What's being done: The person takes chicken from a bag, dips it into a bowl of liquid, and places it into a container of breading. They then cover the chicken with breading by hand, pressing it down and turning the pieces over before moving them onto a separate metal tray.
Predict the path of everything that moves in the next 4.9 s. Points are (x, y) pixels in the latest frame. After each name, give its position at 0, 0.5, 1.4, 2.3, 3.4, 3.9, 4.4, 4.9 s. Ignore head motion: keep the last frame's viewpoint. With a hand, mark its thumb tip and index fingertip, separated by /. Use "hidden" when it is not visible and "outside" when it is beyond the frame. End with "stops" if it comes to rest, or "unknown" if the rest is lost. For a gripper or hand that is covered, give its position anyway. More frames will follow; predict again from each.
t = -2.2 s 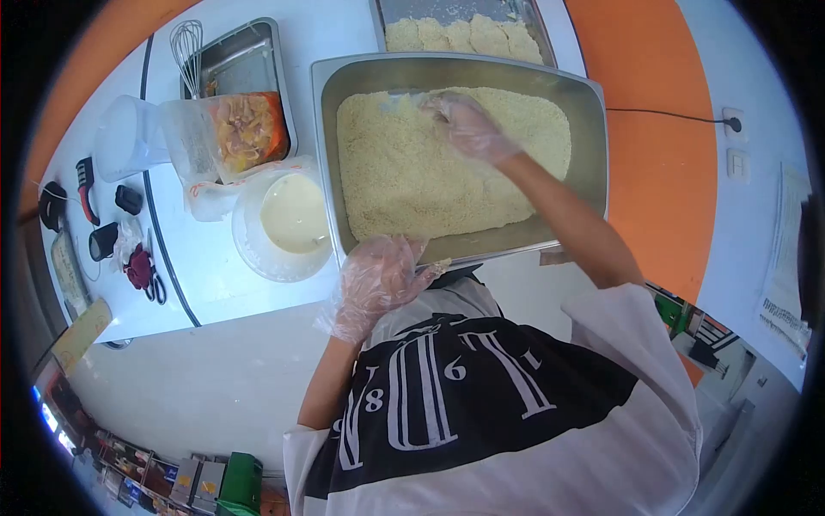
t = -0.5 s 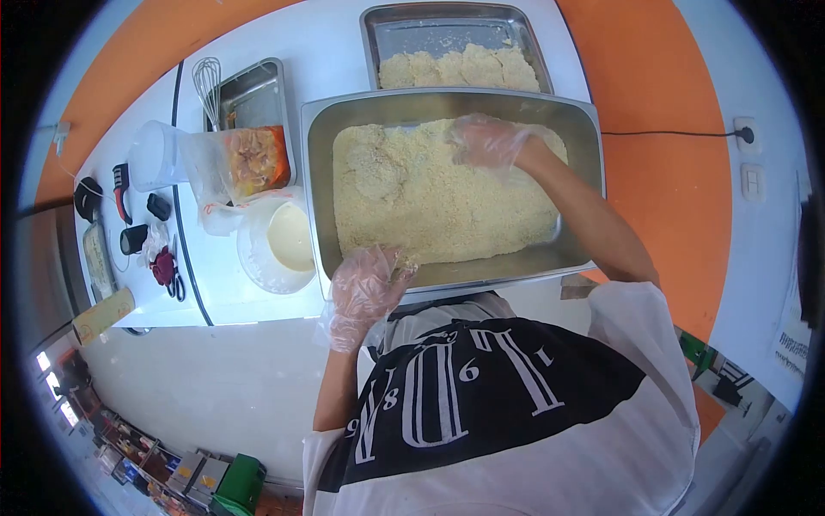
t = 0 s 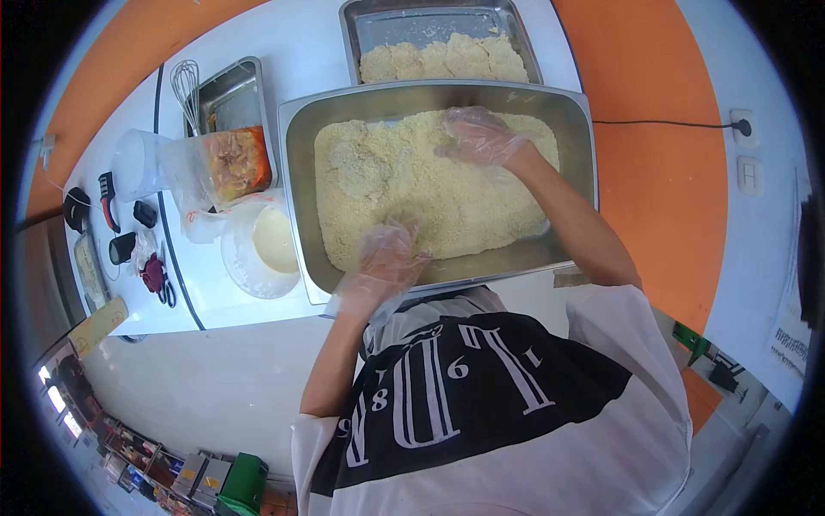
left hand: (424, 253)/(409, 222) (407, 257)/(395, 223) (407, 255)/(398, 224) (434, 222)/(436, 210) (400, 275)/(395, 245) (392, 268)/(385, 241) (390, 267)/(379, 242) (387, 266)/(373, 243)
right hand: (437, 152)/(441, 130) (412, 183)/(415, 146) (401, 201)/(407, 159) (445, 230)/(450, 224) (385, 204)/(399, 154) (388, 150)/(411, 114) (389, 192)/(392, 149) (388, 167)/(405, 128)

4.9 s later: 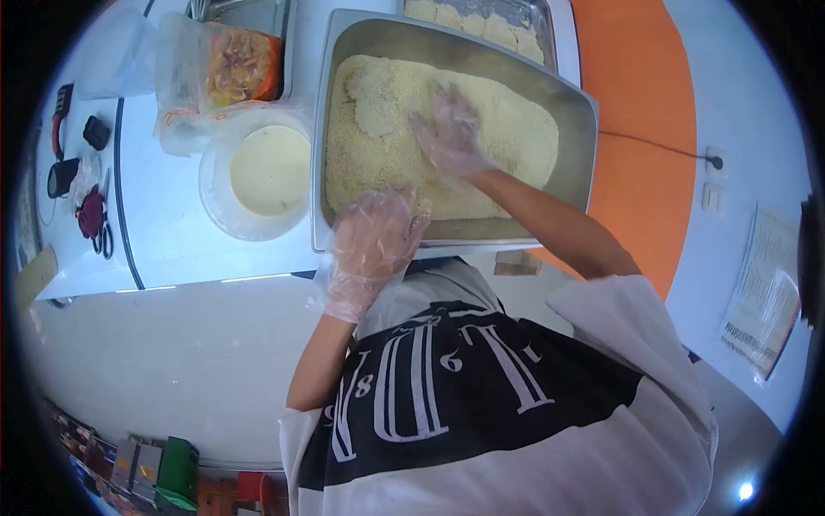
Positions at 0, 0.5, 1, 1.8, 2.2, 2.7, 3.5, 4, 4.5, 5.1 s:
breaded chicken piece: hidden hidden hidden hidden hidden (437, 114) (469, 132) (452, 139) hidden hidden
left hand: (420, 213)/(407, 185) (431, 201)/(404, 176) (449, 181)/(434, 161) (426, 208)/(409, 179) (425, 204)/(409, 178) (423, 199)/(409, 180) (432, 183)/(409, 160) (443, 201)/(420, 193) (422, 161)/(414, 140) (444, 184)/(434, 158)
right hand: (411, 115)/(437, 81) (479, 115)/(478, 108) (463, 163)/(457, 142) (410, 135)/(418, 95) (412, 157)/(418, 111) (438, 116)/(439, 94) (504, 153)/(496, 122) (458, 239)/(448, 213) (486, 171)/(496, 171) (488, 177)/(482, 166)

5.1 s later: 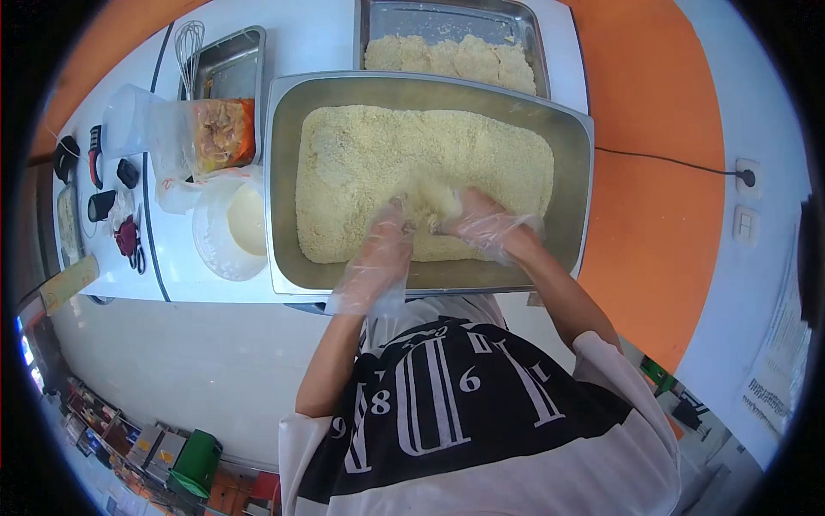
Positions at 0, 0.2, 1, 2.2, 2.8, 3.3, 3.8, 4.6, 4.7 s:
breaded chicken piece: hidden hidden hidden hidden (415, 173) (425, 194) (372, 139) stops
left hand: (404, 231)/(397, 204) (374, 242)/(360, 207) (368, 260)/(354, 231) (361, 255)/(343, 232) (357, 249)/(335, 241) (355, 244)/(336, 241) (360, 244)/(340, 236) (405, 250)/(389, 215) (403, 248)/(386, 214)
right hand: (438, 224)/(442, 210) (417, 193)/(398, 156) (354, 197)/(358, 134) (374, 184)/(378, 143) (405, 198)/(398, 164) (424, 207)/(411, 185) (351, 137)/(329, 115) (422, 186)/(439, 146) (409, 185)/(429, 143)

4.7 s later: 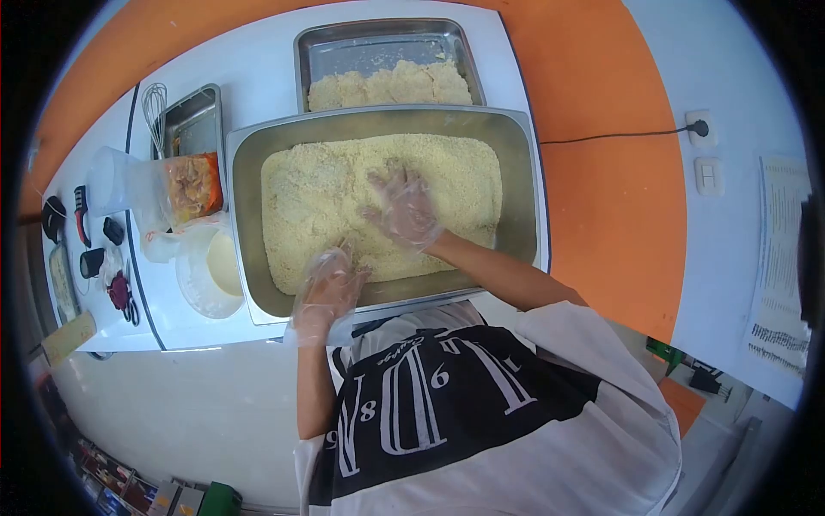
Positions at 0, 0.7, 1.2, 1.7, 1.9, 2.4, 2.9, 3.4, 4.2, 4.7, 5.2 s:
left hand: (363, 269)/(345, 241) (382, 239)/(359, 201) (402, 162)/(393, 151) (360, 268)/(356, 247) (331, 271)/(321, 251) (332, 280)/(311, 257) (333, 280)/(316, 252) (330, 282)/(313, 259) (332, 283)/(313, 263) (377, 239)/(365, 208) (379, 292)/(368, 272)
right hand: (362, 210)/(375, 169) (393, 183)/(407, 153) (412, 151)/(411, 153) (367, 206)/(372, 168) (367, 209)/(369, 169) (373, 229)/(372, 187) (364, 183)/(384, 150) (370, 210)/(378, 170) (380, 201)/(388, 165) (386, 192)/(380, 173) (433, 261)/(448, 258)

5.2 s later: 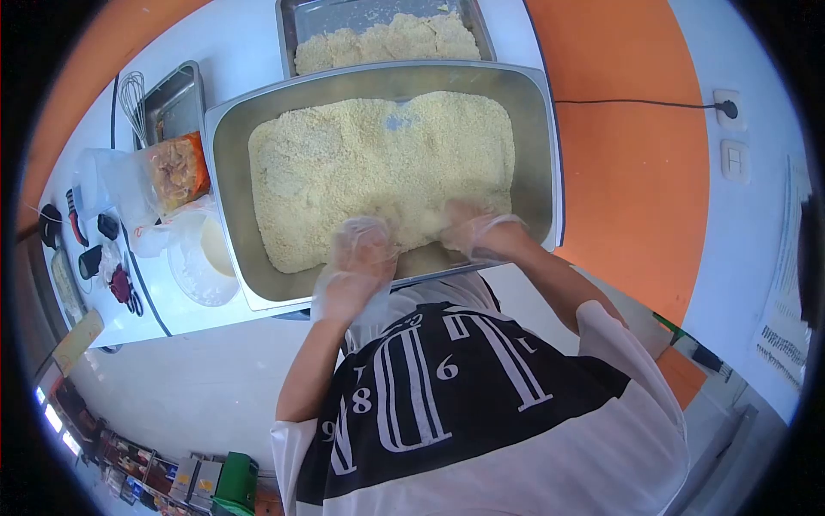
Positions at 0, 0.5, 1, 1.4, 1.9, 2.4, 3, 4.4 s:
breaded chicken piece: hidden hidden hidden hidden (387, 142) (406, 173) (402, 144) hidden
left hand: (382, 265)/(370, 243) (340, 252)/(320, 227) (336, 256)/(319, 230) (333, 255)/(315, 233) (317, 246)/(299, 234) (316, 244)/(301, 234) (367, 233)/(353, 202) (404, 221)/(414, 202)
right hand: (440, 231)/(456, 226) (369, 158)/(380, 121) (377, 191)/(387, 143) (371, 147)/(392, 106) (375, 158)/(389, 116) (407, 192)/(402, 156) (424, 212)/(419, 193) (411, 240)/(409, 228)

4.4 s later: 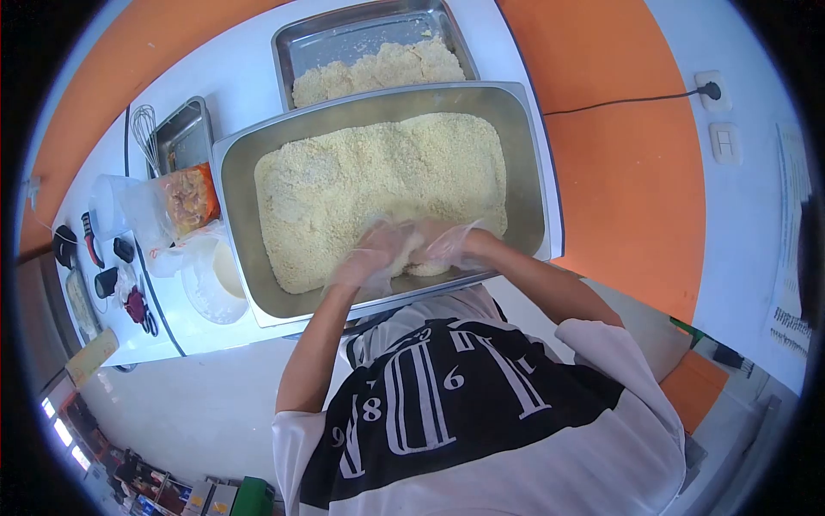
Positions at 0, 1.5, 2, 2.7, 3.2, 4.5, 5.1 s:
breaded chicken piece: hidden hidden hidden hidden (410, 173) (300, 187) (300, 187)
left hand: (402, 240)/(411, 222) (355, 273)/(340, 257) (351, 278)/(339, 263) (345, 275)/(330, 267) (346, 275)/(333, 269) (352, 278)/(336, 265) (392, 266)/(377, 235)
right hand: (407, 257)/(406, 246) (370, 205)/(370, 156) (379, 207)/(392, 155) (378, 214)/(383, 163) (397, 194)/(401, 158) (317, 156)/(321, 138) (403, 180)/(408, 150)

